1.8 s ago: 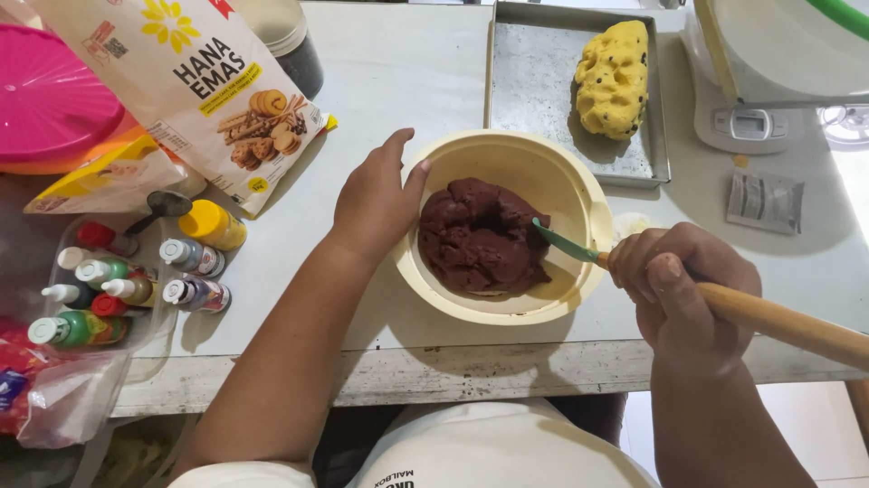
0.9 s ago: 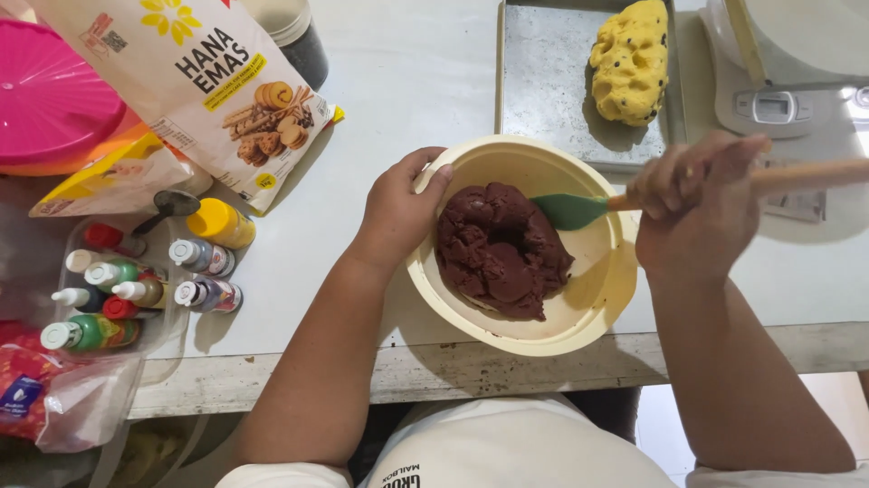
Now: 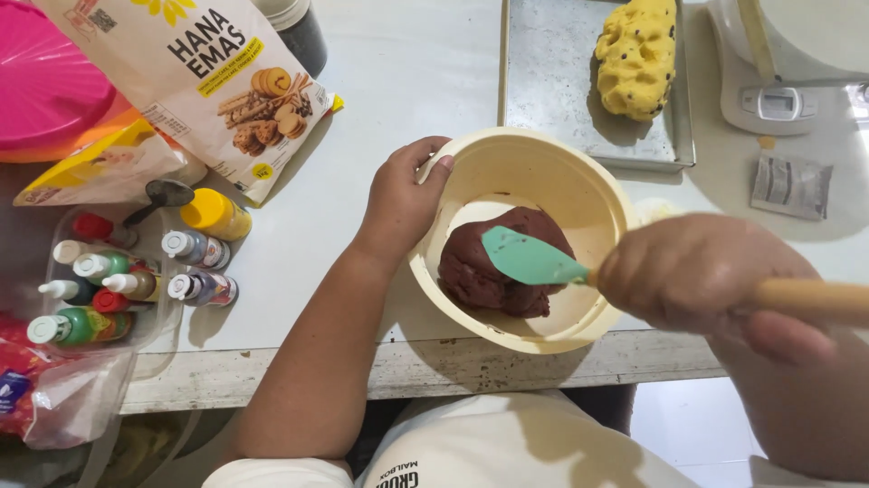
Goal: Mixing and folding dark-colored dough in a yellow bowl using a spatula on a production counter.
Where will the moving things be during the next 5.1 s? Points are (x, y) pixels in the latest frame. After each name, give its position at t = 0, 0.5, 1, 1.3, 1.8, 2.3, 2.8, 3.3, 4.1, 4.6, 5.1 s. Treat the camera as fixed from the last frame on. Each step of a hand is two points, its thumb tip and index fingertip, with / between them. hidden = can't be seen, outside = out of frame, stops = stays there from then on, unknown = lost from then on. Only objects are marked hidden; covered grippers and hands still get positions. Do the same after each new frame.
green spatula with wooden handle: (547, 264) (551, 273) (572, 237) (504, 258) (536, 259) (623, 215) (551, 181) (551, 284) (613, 206) (500, 187) (472, 166)
dark reddish-brown dough: (502, 263) (512, 252) (504, 253) (505, 249) (501, 248) (504, 251) (504, 249) (503, 259) (495, 253) (494, 250) (491, 243)
right hand: (824, 353)/(727, 330) (619, 403)/(624, 368) (796, 256)/(803, 264) (626, 382)/(622, 351) (625, 351)/(627, 340) (816, 216)/(830, 243) (725, 56)/(673, 121) (764, 323)/(743, 333) (783, 248)/(801, 270) (606, 131)/(574, 193) (609, 83)/(577, 155)

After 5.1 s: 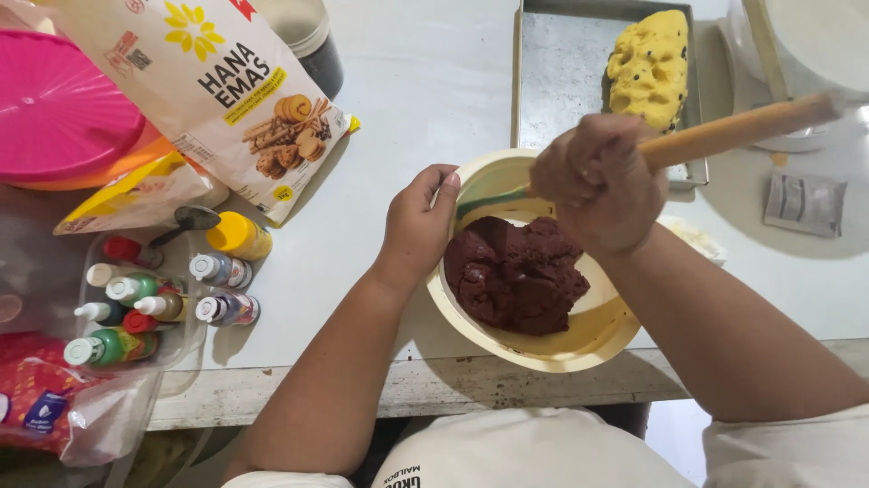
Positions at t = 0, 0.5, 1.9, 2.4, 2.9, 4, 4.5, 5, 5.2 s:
pale yellow mixing bowl: (539, 259) (539, 262) (542, 278) (550, 281) (546, 282) (548, 269) (541, 273) (545, 268) (546, 262)
green spatula with wooden handle: (496, 199) (530, 296) (639, 267) (652, 258) (534, 217) (586, 295) (644, 258) (617, 224) (584, 201)
dark reddish-brown dough: (515, 274) (536, 279) (552, 291) (552, 289) (545, 291) (556, 293) (555, 297) (541, 275) (539, 271)
left hand: (453, 178)/(462, 179) (462, 188)/(464, 181) (451, 326)/(398, 269) (488, 208)/(481, 179) (479, 200)/(493, 191) (465, 208)/(466, 184) (469, 306)/(414, 250) (463, 190)/(473, 168) (462, 191)/(469, 166)
right hand: (632, 127)/(598, 189) (680, 483)/(660, 396) outside/(808, 336) outside/(799, 300) (667, 98)/(635, 162) (624, 395)/(658, 392) (850, 280)/(839, 332) (778, 152)/(750, 212) (699, 99)/(695, 156)

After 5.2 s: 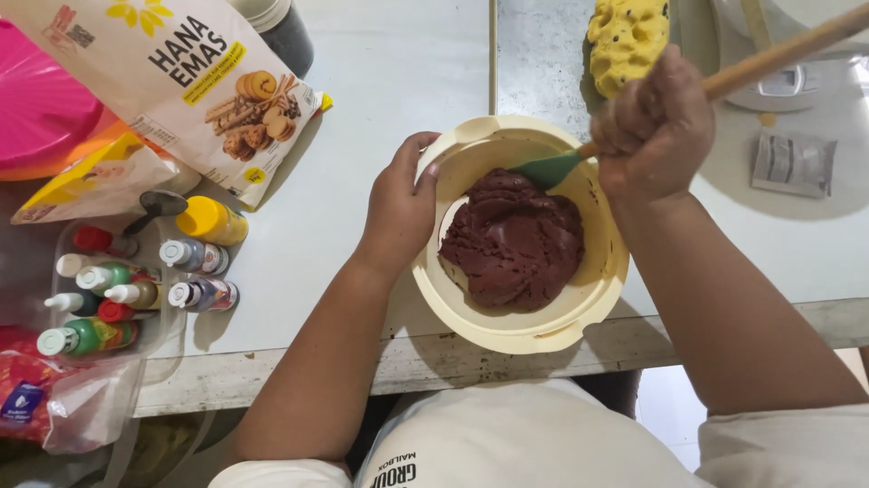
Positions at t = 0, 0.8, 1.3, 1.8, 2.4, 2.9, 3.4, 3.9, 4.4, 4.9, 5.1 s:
pale yellow mixing bowl: (521, 235) (518, 235) (516, 236) (515, 233) (509, 232) (509, 233) (510, 233) (507, 233) (513, 202) stops
green spatula with wooden handle: (554, 168) (535, 293) (525, 268) (528, 178) (506, 191) (464, 185) (450, 203) (464, 186) (606, 159) (584, 156) (546, 155)
dark reddish-brown dough: (512, 243) (508, 251) (501, 254) (499, 256) (478, 254) (471, 257) (463, 265) (469, 255) (510, 216) stops
left hand: (432, 165)/(440, 139) (426, 171)/(434, 141) (424, 168)/(432, 143) (424, 168)/(432, 144) (415, 168)/(423, 140) (416, 168)/(423, 142) (417, 168)/(423, 140) (420, 170)/(425, 143) (421, 212)/(403, 192) (427, 151)/(440, 132) (421, 155)/(433, 132)
right hand: (666, 53)/(665, 115) (638, 386)/(668, 380) (645, 319)/(656, 340) (613, 113)/(617, 174) (510, 231)/(542, 268) (478, 218)/(514, 250) (479, 249)/(511, 276) (520, 208)/(559, 231) (796, 136)/(772, 197) (730, 46)/(717, 102) (632, 54)/(632, 117)

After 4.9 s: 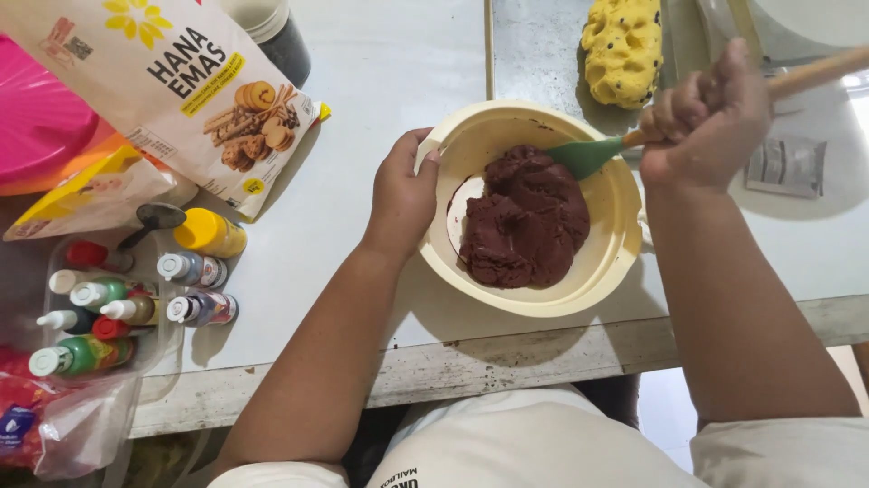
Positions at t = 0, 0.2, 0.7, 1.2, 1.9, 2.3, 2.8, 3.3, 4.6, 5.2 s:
pale yellow mixing bowl: (530, 207) (524, 205) (525, 211) (524, 211) (511, 211) (510, 209) (514, 208) (511, 211) (516, 234) (519, 230)
green spatula with wooden handle: (589, 156) (554, 155) (534, 256) (528, 255) (593, 168) (539, 187) (538, 261) (522, 232) (567, 190) (541, 278)
dark reddish-brown dough: (524, 220) (522, 221) (501, 240) (503, 230) (503, 232) (498, 237) (494, 239) (491, 242) (511, 255) (506, 274)
left hand: (431, 155)/(444, 135) (425, 158)/(436, 135) (423, 161)/(434, 140) (417, 163)/(428, 139) (417, 228)/(381, 200) (421, 172)/(418, 141) (423, 170)/(421, 138) (417, 172)/(412, 138) (441, 169)/(448, 147) (438, 169)/(443, 147)
right hand: (733, 44)/(722, 100) (640, 52)/(640, 115) (709, 330)/(704, 333) (588, 273)/(607, 311) (793, 98)/(756, 162) (685, 110)/(664, 170) (648, 340)/(664, 349) (603, 228)/(607, 279) (709, 96)/(689, 162) (665, 355)/(667, 392)

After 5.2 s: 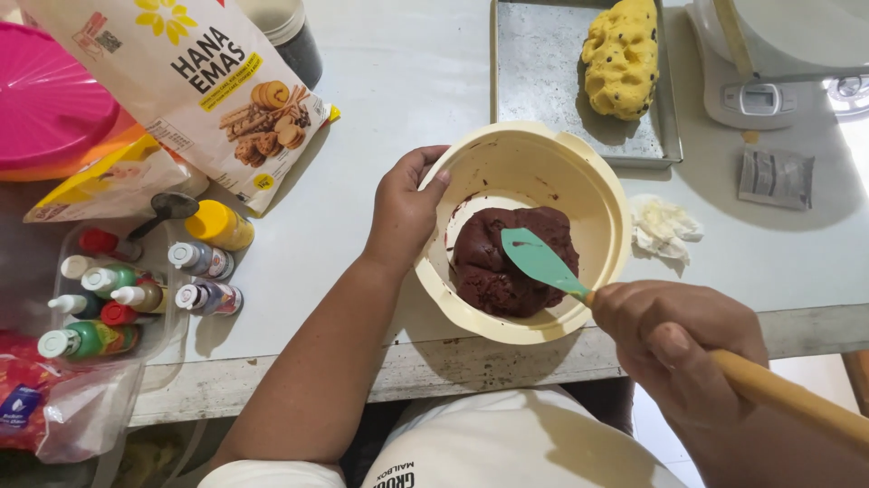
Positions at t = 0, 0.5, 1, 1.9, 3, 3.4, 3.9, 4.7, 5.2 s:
green spatula with wooden handle: (546, 266) (537, 263) (562, 242) (607, 233) (590, 265) (596, 202) (486, 205) (519, 272) (601, 249)
dark reddish-brown dough: (513, 262) (509, 250) (522, 254) (534, 258) (528, 253) (527, 250) (509, 257) stops
left hand: (445, 171)/(450, 150) (445, 170)/(450, 150) (417, 235)/(403, 207) (458, 172)/(461, 149) (448, 172)/(455, 152) (447, 173)/(455, 152) (444, 171)/(447, 149) stops
right hand: (662, 333)/(663, 374) (576, 275)/(619, 313) (669, 203)/(680, 257) (792, 221)/(718, 251) (720, 307)/(771, 317) (761, 161)/(720, 204) (575, 109)/(567, 168) (643, 331)/(643, 330) (817, 179)/(782, 229)

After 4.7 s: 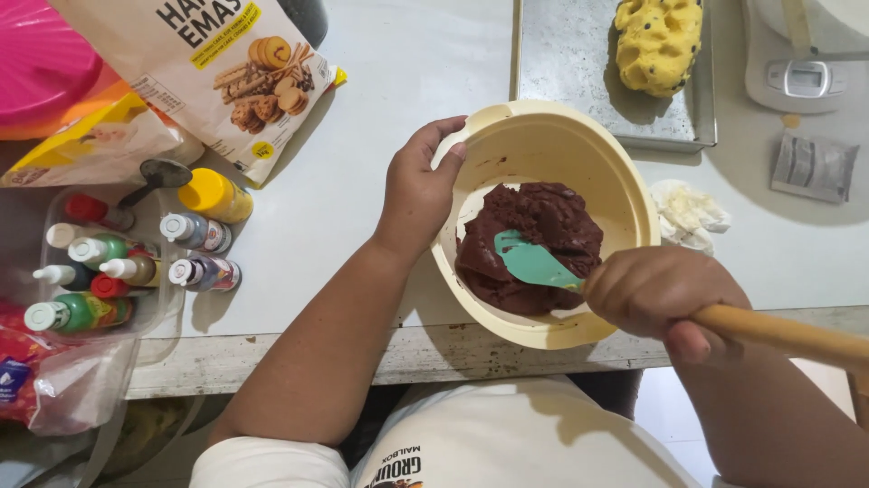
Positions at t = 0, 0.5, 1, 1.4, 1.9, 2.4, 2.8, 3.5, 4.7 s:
green spatula with wooden handle: (542, 266) (630, 241) (610, 222) (561, 195) (620, 260) (560, 209) (554, 231) (678, 177) (544, 235)
dark reddish-brown dough: (528, 247) (527, 247) (528, 247) (526, 256) (524, 244) (526, 241) (524, 239) (528, 227) (529, 231)
left hand: (460, 145)/(466, 122) (458, 145)/(463, 121) (460, 144)/(464, 121) (460, 145)/(466, 122) (458, 146)/(464, 122) (464, 148)/(468, 122) (461, 146)/(465, 121) (455, 146)/(457, 117) (450, 145)/(449, 113)
right hand: (688, 345)/(675, 335) outside/(846, 231) outside/(847, 214) (806, 115)/(755, 171) (824, 265)/(853, 291) (760, 107)/(709, 154) (806, 148)/(775, 202) outside/(858, 220) (743, 382)/(685, 348)

